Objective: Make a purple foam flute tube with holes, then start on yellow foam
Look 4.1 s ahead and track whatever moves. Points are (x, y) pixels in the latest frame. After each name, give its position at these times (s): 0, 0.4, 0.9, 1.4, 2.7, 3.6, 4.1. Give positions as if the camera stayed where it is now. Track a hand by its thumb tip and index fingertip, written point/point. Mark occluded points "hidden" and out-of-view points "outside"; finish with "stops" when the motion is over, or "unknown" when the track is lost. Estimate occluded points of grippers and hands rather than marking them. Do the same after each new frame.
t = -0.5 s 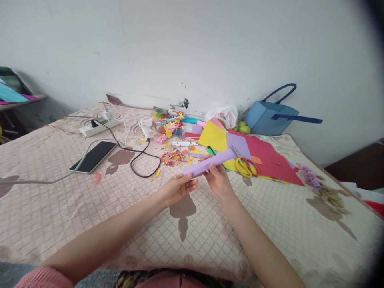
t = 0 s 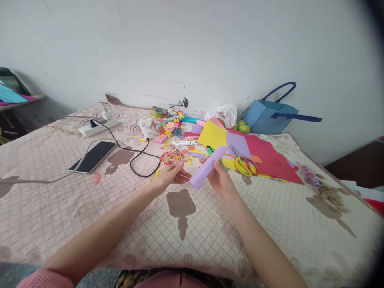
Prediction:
purple foam tube: (208, 166) (193, 174) (195, 187) (193, 187) (182, 175) (134, 164) (125, 158)
left hand: (186, 162)/(187, 175) (197, 184)/(197, 180) (184, 161)/(182, 160) (186, 174)/(183, 177) (174, 165)/(172, 169) (137, 163)/(141, 159) (124, 153)/(131, 151)
right hand: (214, 161)/(209, 159) (195, 170)/(192, 167) (193, 174)/(187, 170) (190, 179)/(187, 172) (189, 187)/(186, 172) (148, 164)/(148, 163) (141, 134)/(145, 132)

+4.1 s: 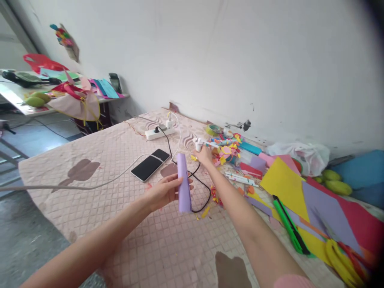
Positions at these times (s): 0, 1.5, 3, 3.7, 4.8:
purple foam tube: (183, 182) (176, 168) (175, 169) (175, 169) (172, 172)
white hot glue gun: (201, 145) (204, 187) (199, 193) (196, 199) (199, 141)
left hand: (185, 179)/(189, 175) (180, 169)/(182, 166) (179, 169)/(180, 165) (178, 169)/(179, 166) (174, 167)/(176, 168)
right hand: (195, 150)/(198, 148) (203, 199)/(203, 201) (200, 203)/(203, 209) (198, 210)/(199, 212) (195, 146)/(197, 144)

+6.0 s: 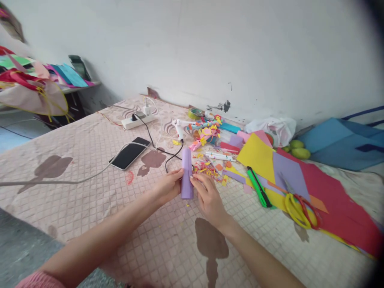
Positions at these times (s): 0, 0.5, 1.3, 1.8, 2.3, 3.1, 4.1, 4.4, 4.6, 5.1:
purple foam tube: (187, 174) (191, 179) (192, 180) (191, 180) (191, 180) (191, 178) (207, 188) (210, 190) (216, 192) (225, 198)
left hand: (186, 171)/(190, 170) (194, 183)/(197, 179) (191, 179)/(197, 178) (190, 178)/(197, 176) (190, 177)/(196, 176) (200, 188)/(198, 179) (206, 198)/(207, 190) (208, 201)/(209, 190) (214, 208)/(214, 192) (222, 215)/(222, 196)
right hand: (200, 189)/(188, 178) (203, 194)/(191, 184) (204, 195)/(191, 187) (205, 199)/(193, 187) (205, 202)/(191, 193) (205, 205)/(192, 200) (209, 191)/(207, 193) (210, 197)/(208, 193) (214, 199)/(213, 195) (223, 204)/(223, 200)

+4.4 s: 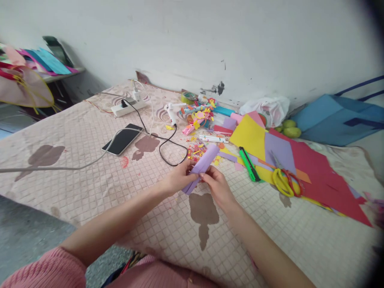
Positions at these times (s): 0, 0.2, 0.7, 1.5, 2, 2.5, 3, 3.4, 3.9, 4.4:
purple foam tube: (201, 168) (207, 169) (216, 174) (219, 171) (219, 174) (219, 177) (214, 177) (211, 176) (209, 177) (212, 183)
left hand: (200, 177)/(201, 168) (205, 182)/(205, 170) (212, 189)/(213, 173) (214, 192)/(212, 177) (216, 193)/(212, 180) (217, 195)/(213, 184) (216, 187)/(211, 180) (214, 186)/(208, 179) (211, 188)/(206, 179) (214, 199)/(209, 189)
right hand: (201, 174)/(200, 171) (205, 176)/(204, 172) (214, 179)/(214, 176) (213, 179)/(214, 176) (221, 173)/(218, 176) (223, 172)/(219, 177) (221, 173)/(216, 180) (237, 170)/(235, 169) (238, 168)/(237, 175) (228, 172)/(236, 160)

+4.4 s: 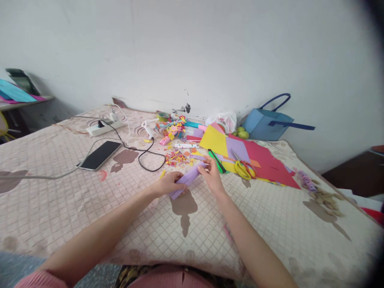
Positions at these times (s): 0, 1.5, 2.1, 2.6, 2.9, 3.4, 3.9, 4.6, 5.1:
purple foam tube: (188, 178) (188, 175) (185, 173) (181, 167) (179, 166) (184, 166) (183, 170) (181, 169) (187, 175)
left hand: (190, 188)/(186, 184) (189, 183)/(186, 180) (189, 180)/(184, 177) (186, 174)/(183, 169) (184, 172)/(181, 168) (188, 173)/(184, 169) (187, 177)/(183, 173) (186, 176)/(182, 174) (190, 182)/(185, 179)
right hand: (199, 167)/(204, 157) (204, 162)/(201, 170) (208, 161)/(206, 169) (202, 164)/(202, 168) (202, 162)/(203, 173) (200, 162)/(200, 170) (198, 165)/(198, 173) (195, 167)/(195, 174) (198, 166)/(201, 159)

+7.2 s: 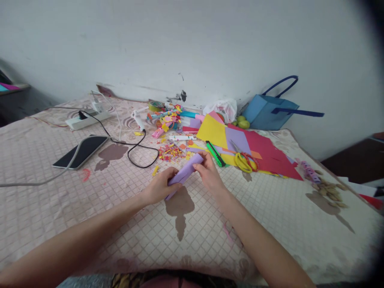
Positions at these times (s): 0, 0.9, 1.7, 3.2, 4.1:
left hand: (181, 185)/(179, 180) (184, 186)/(180, 180) (185, 184)/(181, 178) (184, 188)/(184, 175) (184, 191)/(190, 172)
right hand: (194, 166)/(198, 155) (195, 162)/(197, 155) (183, 174)/(187, 160) (180, 176)/(183, 166) (180, 178)/(183, 164)

